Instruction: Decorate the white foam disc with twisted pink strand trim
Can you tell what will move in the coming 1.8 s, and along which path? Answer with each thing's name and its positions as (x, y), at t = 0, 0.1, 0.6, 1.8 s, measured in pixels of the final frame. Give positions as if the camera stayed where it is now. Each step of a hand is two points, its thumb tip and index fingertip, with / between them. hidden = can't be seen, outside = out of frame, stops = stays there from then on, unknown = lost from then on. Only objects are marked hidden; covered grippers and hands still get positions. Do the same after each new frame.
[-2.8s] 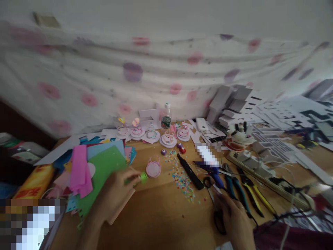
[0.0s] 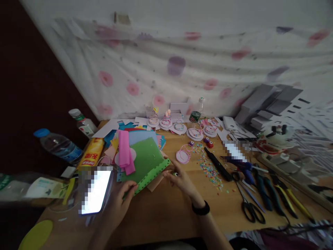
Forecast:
small green craft punch: (176, 174) (177, 173) (179, 181) (170, 190)
green paper sheet with punched edge: (146, 163) (147, 166) (147, 173) (149, 174)
left hand: (135, 186)/(136, 188) (134, 186)/(135, 190) (136, 157)/(120, 148) (137, 164)/(130, 143)
right hand: (163, 173)/(164, 161) (164, 174)/(165, 169) (166, 181)/(170, 184) (164, 189)/(163, 189)

